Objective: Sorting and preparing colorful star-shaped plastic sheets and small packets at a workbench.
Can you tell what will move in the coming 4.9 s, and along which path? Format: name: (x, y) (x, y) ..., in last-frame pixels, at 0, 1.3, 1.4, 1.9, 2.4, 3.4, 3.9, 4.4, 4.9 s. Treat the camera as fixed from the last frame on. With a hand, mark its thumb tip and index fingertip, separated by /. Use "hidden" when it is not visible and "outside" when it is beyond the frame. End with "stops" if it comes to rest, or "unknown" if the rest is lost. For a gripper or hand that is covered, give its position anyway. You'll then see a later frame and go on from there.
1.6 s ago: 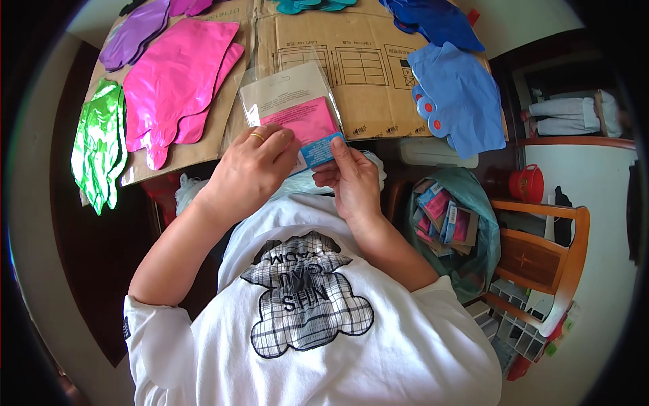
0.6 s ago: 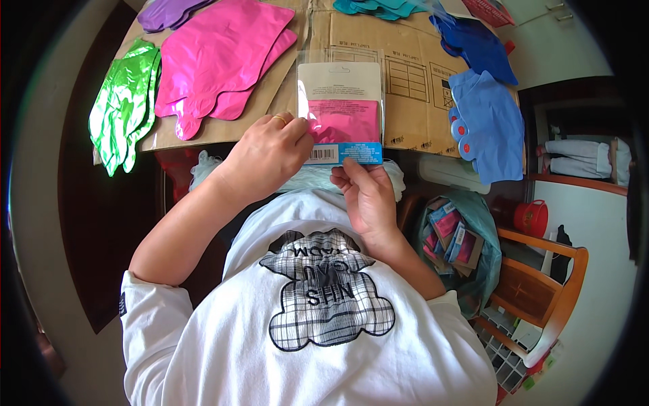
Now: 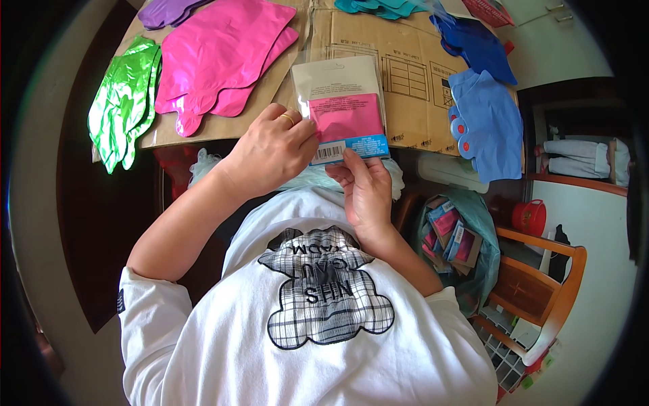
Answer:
clear packet with card and pink contents: (341, 110) (345, 116) (343, 116) (346, 119) (349, 108) (345, 79) (335, 79) stops
left hand: (301, 155)/(306, 142) (327, 167)/(334, 170) (329, 174)/(334, 179) (315, 64)/(317, 61) (315, 51)/(320, 54) (315, 80)/(309, 27) (334, 126)/(341, 111) (340, 120)/(342, 110) (339, 123)/(345, 111)
right hand: (350, 150)/(345, 147) (368, 159)/(356, 158) (369, 159)/(358, 158) (378, 168)/(370, 165) (380, 158)/(373, 158) (374, 137)/(362, 130) (419, 97)/(417, 105) (431, 26)/(438, 27) (438, 69)/(443, 70)

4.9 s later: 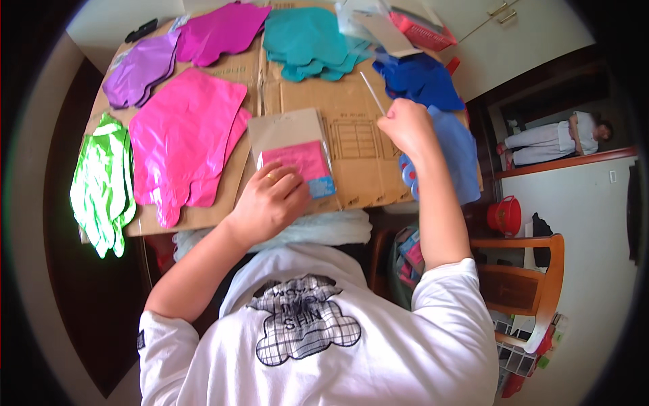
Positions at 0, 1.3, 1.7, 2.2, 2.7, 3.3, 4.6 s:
clear packet with card and pink contents: (292, 155) (297, 158) (298, 157) (299, 158) (303, 163) (306, 164) (309, 166)
thin white straw: (374, 95) (327, 159) (325, 154) (321, 148) (329, 153) (331, 155) (333, 158)
left hand: (300, 198)/(303, 188) (311, 198)/(316, 187) (305, 202)/(313, 188) (304, 200)/(313, 189) (300, 205)/(316, 195) stops
right hand: (385, 121)/(391, 119) (341, 193)/(340, 182) (347, 195)/(342, 181) (358, 192)/(358, 187) (349, 211)/(351, 203) (353, 209)/(357, 206) (338, 246)/(342, 244)

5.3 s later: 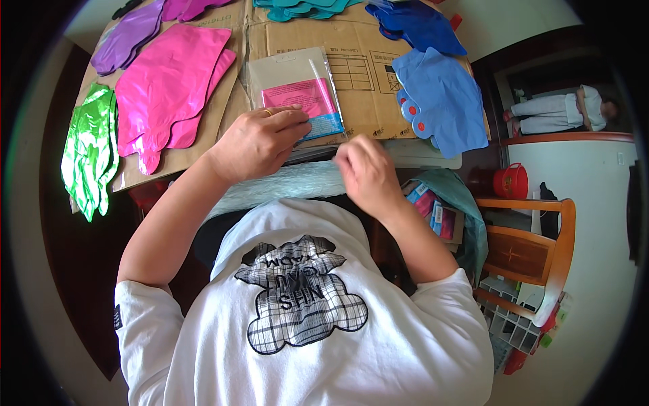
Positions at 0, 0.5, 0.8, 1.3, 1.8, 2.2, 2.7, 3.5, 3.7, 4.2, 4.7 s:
clear packet with card and pink contents: (294, 96) (298, 96) (296, 97) (294, 98) (282, 102) (279, 99) (278, 91) (370, 180) (427, 213) (423, 214) (427, 208)
pink star-shaped foil sheet: (169, 83) (169, 83) (169, 83) (169, 83) (169, 83) (169, 83) (169, 83) (169, 83) (169, 83) (168, 79) (167, 63)
left hand: (287, 140)/(306, 126) (287, 141)/(308, 127) (286, 141)/(307, 127) (283, 140)/(297, 128) (267, 161)/(273, 143) (257, 146)/(254, 135) (289, 166)/(316, 130) (276, 195)/(296, 181) (197, 153)/(207, 138) (186, 101)/(170, 96) (170, 92)/(168, 91)
right hand: (339, 159)/(344, 157) (343, 148)/(350, 144) (338, 163)/(343, 162) (352, 145)/(352, 141) (356, 165)/(352, 138) (324, 139)/(329, 138) (327, 133)/(340, 113) (386, 218)/(378, 214) (429, 236)/(426, 235) (445, 213)/(447, 222) (396, 218)/(418, 204)

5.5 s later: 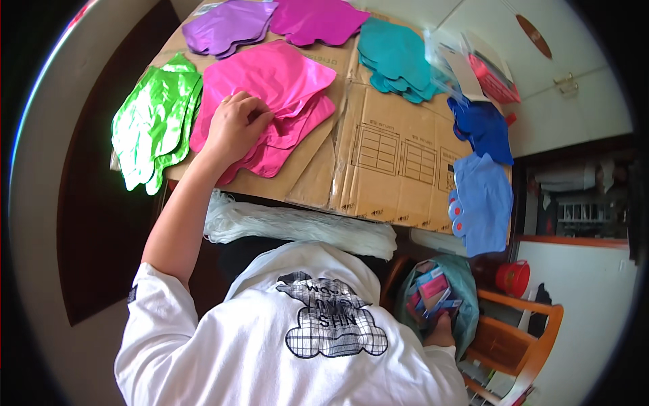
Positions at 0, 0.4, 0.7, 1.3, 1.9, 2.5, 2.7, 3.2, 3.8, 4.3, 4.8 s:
pink star-shaped foil sheet: (269, 89) (260, 85) (266, 81) (319, 20) (389, 132) (384, 149) (381, 149) (353, 133) stops
green star-shaped foil sheet: (154, 119) (154, 119) (154, 119) (154, 119) (154, 119) (154, 119) (154, 119) (153, 118) (139, 105) (145, 103) (149, 103)
left hand: (269, 116)/(264, 113) (270, 105)/(262, 107) (279, 91)/(267, 92) (265, 128)/(270, 114) (212, 105)/(214, 96) (146, 128)/(141, 125) (165, 125)/(157, 120) (168, 128)/(162, 125) (166, 112)/(162, 113) (136, 141)/(128, 141) (139, 133)/(122, 123)
right hand: (436, 302)/(437, 311) (446, 284)/(450, 291) (325, 120)/(317, 84) (382, 16)/(379, 20) (416, 180)/(420, 172) (426, 212)/(415, 190) (433, 216)/(418, 190) (294, 136)/(294, 131) (170, 121)/(165, 112) (175, 110)/(185, 101) (178, 109)/(178, 109)

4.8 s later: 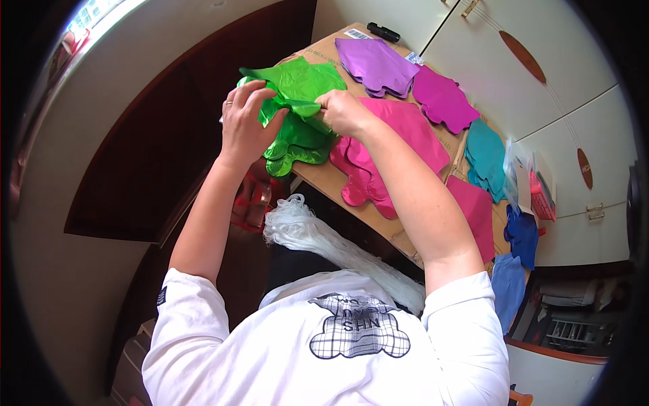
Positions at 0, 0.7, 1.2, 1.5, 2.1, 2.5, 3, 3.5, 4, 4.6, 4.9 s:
pink star-shaped foil sheet: (472, 215) (472, 215) (472, 215) (472, 215) (472, 215) (472, 215) (473, 256) (472, 285) hidden hidden hidden
green star-shaped foil sheet: (294, 89) (292, 91) (288, 80) (317, 45) (512, 156) (481, 231) (464, 231) (455, 234) (454, 240) (423, 256) (423, 256)
left hand: (282, 112)/(274, 92) (266, 124)/(253, 78) (273, 132)/(295, 114) (272, 139)/(295, 127) (256, 130)/(282, 122) (381, 244)/(391, 231) (430, 267)/(423, 282) (428, 275)/(423, 283) (443, 285)/(435, 293) (343, 73)/(340, 69) (342, 69)/(342, 64)
right hand: (316, 112)/(313, 111) (317, 100)/(322, 106) (319, 81)/(325, 75) (353, 37)/(359, 41) (538, 161)/(544, 160) (467, 265)/(469, 260) (451, 284)/(459, 264) (472, 229)/(486, 206) (480, 225)/(482, 213) (360, 69)/(375, 71) (358, 75)/(367, 76)

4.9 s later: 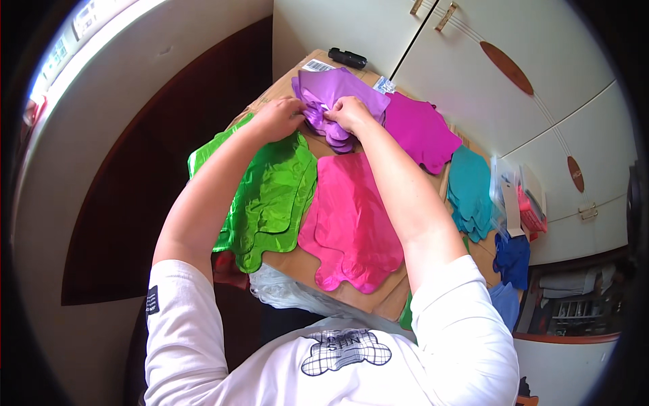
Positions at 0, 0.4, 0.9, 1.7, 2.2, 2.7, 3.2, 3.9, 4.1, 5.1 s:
light purple star-shaped foil sheet: (340, 96) (373, 80) (503, 265) (441, 285) (422, 287) stops
magenta star-shaped foil sheet: (421, 130) (421, 130) (421, 130) (421, 130) (421, 130) (428, 124) (428, 122) (427, 119) (428, 121) (541, 190)
left hand: (305, 116)/(306, 108) (319, 120)/(315, 114) (315, 104)/(314, 95) (381, 187)/(381, 176) (391, 143)/(388, 137) (380, 132)/(381, 126) (384, 133)/(386, 125) (397, 125)/(391, 108) (402, 125)/(394, 110) (398, 133)/(395, 127)
right hand: (326, 115)/(336, 114) (394, 77)/(389, 74) (476, 285)/(476, 286) (428, 303)/(439, 300) (402, 132)/(413, 127) (390, 134)/(400, 133) (393, 131)/(402, 128) (400, 125)/(400, 124) (410, 127)/(408, 128) (566, 170)/(556, 161)

